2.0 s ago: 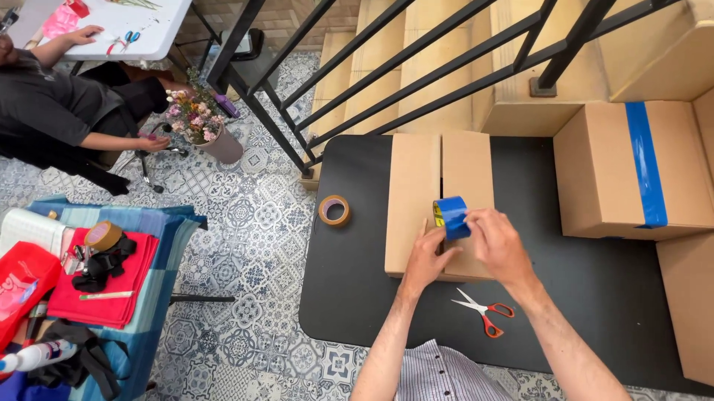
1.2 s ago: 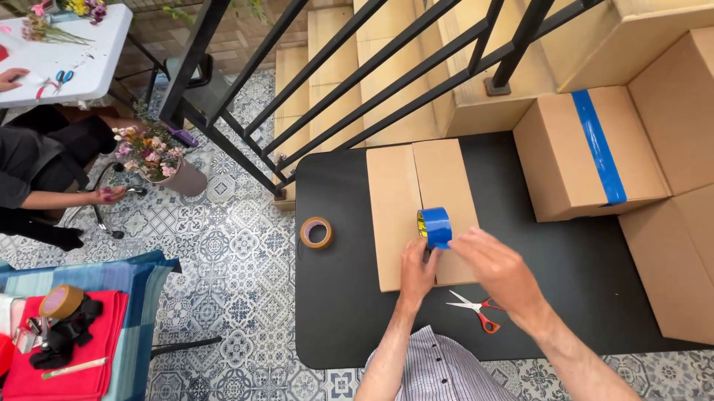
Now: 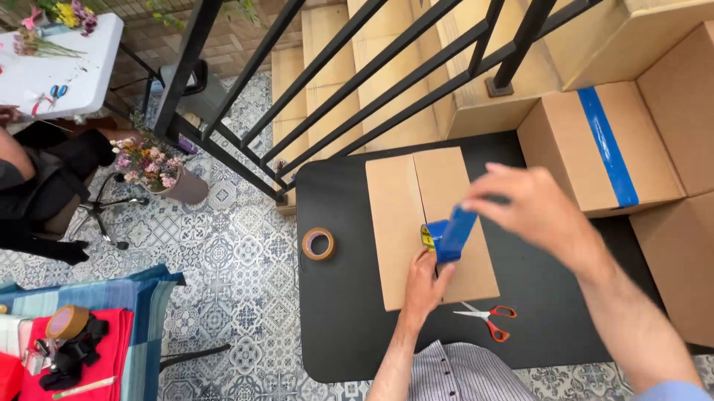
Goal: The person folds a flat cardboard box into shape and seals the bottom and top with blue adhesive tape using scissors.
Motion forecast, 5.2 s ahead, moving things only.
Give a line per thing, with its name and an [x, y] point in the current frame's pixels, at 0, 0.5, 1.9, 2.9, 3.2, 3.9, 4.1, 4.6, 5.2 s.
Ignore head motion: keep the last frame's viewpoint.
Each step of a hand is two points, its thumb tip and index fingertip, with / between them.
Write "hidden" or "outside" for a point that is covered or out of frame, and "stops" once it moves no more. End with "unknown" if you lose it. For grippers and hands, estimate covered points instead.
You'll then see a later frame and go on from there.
blue tape roll: [440, 241] [428, 219] [427, 219] [430, 224] [426, 221] [431, 252] [440, 274] [446, 301] [451, 341]
left hand: [449, 259]/[444, 267] [430, 219]/[429, 245] [423, 220]/[453, 246] [422, 225]/[452, 247] [413, 241]/[421, 233] [440, 310]/[444, 281] [443, 308]/[443, 283] [437, 305]/[438, 279] [432, 293]/[433, 268]
right hand: [464, 204]/[464, 200] [417, 120]/[419, 120] [406, 159]/[408, 160] [455, 148]/[432, 161] [465, 225]/[427, 231] [425, 266]/[424, 257] [431, 274]/[428, 268] [441, 302]/[435, 303] [444, 347]/[442, 345]

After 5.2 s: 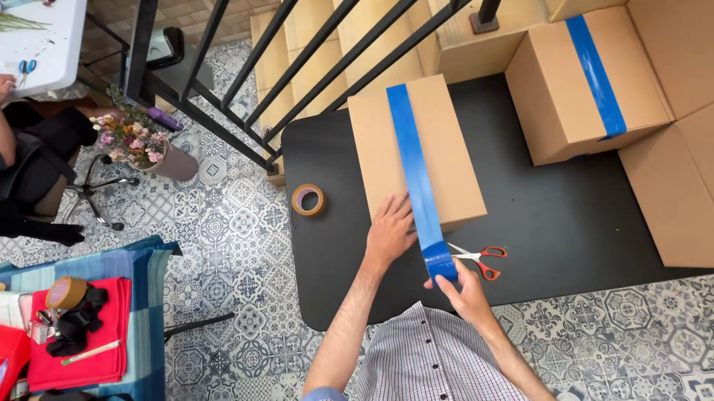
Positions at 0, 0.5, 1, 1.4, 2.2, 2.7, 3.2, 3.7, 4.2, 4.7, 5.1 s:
blue tape roll: [440, 265] [445, 279] [446, 277] [440, 268] [433, 249] [435, 258] [438, 261] [437, 262] [435, 264] [376, 275] [342, 277]
orange-handled scissors: [476, 257] [476, 257] [476, 257] [476, 257] [479, 258] [504, 281] [495, 246] [469, 238] [466, 240] [475, 252] [460, 267]
left hand: [423, 232]/[423, 207] [424, 227]/[424, 201] [420, 230]/[407, 184] [440, 217]/[405, 177] [412, 246]/[411, 245] [444, 257]/[449, 261] [444, 258]/[456, 272] [446, 260]/[456, 272] [443, 261]/[451, 273] [401, 279]/[393, 286] [362, 278]/[356, 279]
right hand: [435, 275]/[433, 274] [441, 280]/[437, 289] [443, 280]/[438, 287] [437, 277]/[435, 281] [488, 278]/[495, 256] [499, 292]/[505, 281] [509, 271]/[508, 254] [485, 260]/[484, 242] [489, 254]/[484, 244] [485, 275]/[486, 254] [462, 261]/[461, 252]

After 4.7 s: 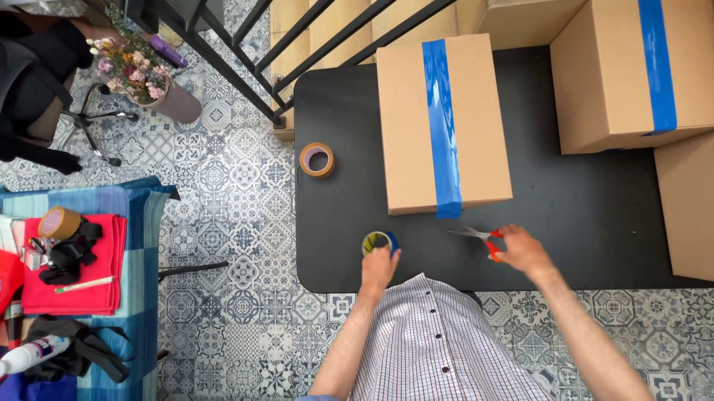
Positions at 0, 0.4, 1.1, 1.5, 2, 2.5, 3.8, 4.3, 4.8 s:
blue tape roll: [379, 246] [343, 244] stops
orange-handled scissors: [484, 236] [467, 250] stops
left hand: [404, 254]/[395, 259] [363, 247]/[356, 247] [438, 219]/[434, 212] [441, 211]/[440, 214] [438, 209]/[433, 213] [452, 206]/[428, 173] [447, 206]/[428, 179] [446, 208]/[428, 179] [424, 155]/[422, 134]
right hand: [491, 261]/[495, 239] [470, 244]/[470, 235] [454, 208]/[452, 215] [455, 209]/[455, 217] [454, 205]/[455, 213] [453, 208]/[458, 217] [446, 209]/[468, 192] [449, 208]/[471, 192] [451, 181]/[451, 156]

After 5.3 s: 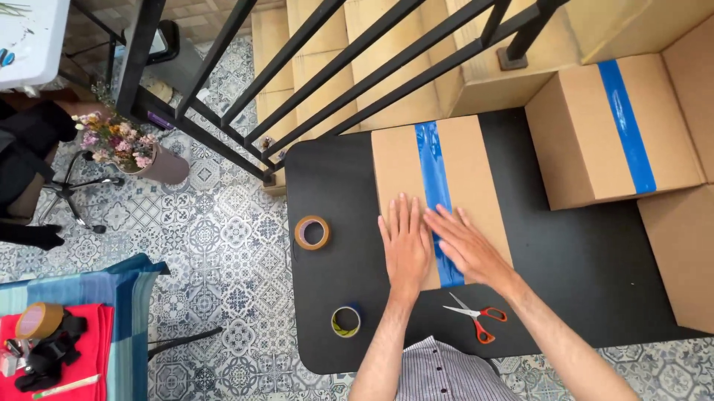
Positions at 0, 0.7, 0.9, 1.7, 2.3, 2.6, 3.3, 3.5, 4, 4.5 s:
brown cardboard box: [440, 202] [441, 203] [441, 204] [456, 200] [458, 213] [455, 212] [459, 205] [452, 209] [441, 221] [441, 212]
left hand: [421, 226]/[416, 198] [418, 226]/[414, 198] [410, 232]/[396, 203] [387, 260]/[393, 248] [381, 274]/[395, 280] [385, 269]/[378, 254] [377, 260]/[382, 252] [378, 262]/[383, 257] [375, 270]/[381, 260] [448, 286]/[433, 280]
right hand: [440, 240]/[423, 217] [465, 133]/[452, 113] [501, 176]/[495, 154] [463, 273]/[474, 237] [449, 285]/[443, 261] [527, 283]/[541, 253] [492, 281]/[490, 275] [464, 290]/[460, 285] [446, 296]/[436, 290] [456, 286]/[463, 281]

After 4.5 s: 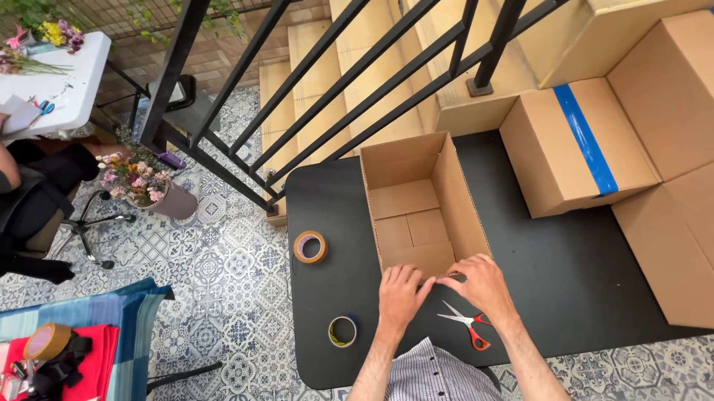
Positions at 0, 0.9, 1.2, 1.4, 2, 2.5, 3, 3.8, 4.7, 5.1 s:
brown cardboard box: [423, 212] [424, 211] [424, 210] [424, 210] [426, 211] [427, 214] [424, 216] [421, 220] [418, 227] [417, 227]
left hand: [435, 281]/[422, 277] [417, 241]/[410, 240] [414, 234]/[409, 238] [422, 206]/[418, 198] [400, 177]/[390, 150] [418, 216]/[397, 197] [414, 218]/[399, 196] [407, 224]/[400, 201] [403, 253]/[385, 228] [428, 259]/[405, 233]
right hand: [442, 281]/[450, 277] [424, 245]/[433, 233] [423, 245]/[430, 236] [431, 238]/[434, 226] [450, 235]/[469, 209] [450, 235]/[464, 208] [496, 216]/[485, 201] [424, 248]/[436, 223] [431, 271]/[440, 241] [441, 264]/[441, 240]

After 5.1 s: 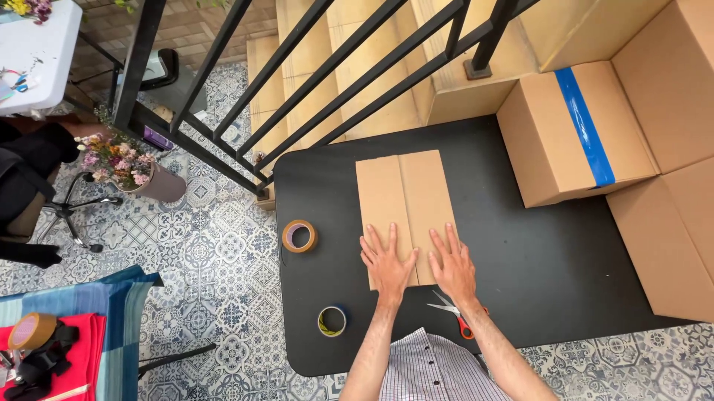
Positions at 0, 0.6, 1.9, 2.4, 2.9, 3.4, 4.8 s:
blue tape roll: [332, 321] [332, 321] [408, 234] stops
left hand: [418, 251]/[394, 224] [390, 256]/[383, 235] [420, 253]/[419, 249] stops
right hand: [431, 256]/[431, 232] [413, 277]/[432, 235] [411, 283]/[432, 241] [422, 253]/[423, 230] [424, 248]/[426, 247] [424, 261]/[423, 260] [429, 274]/[429, 272]

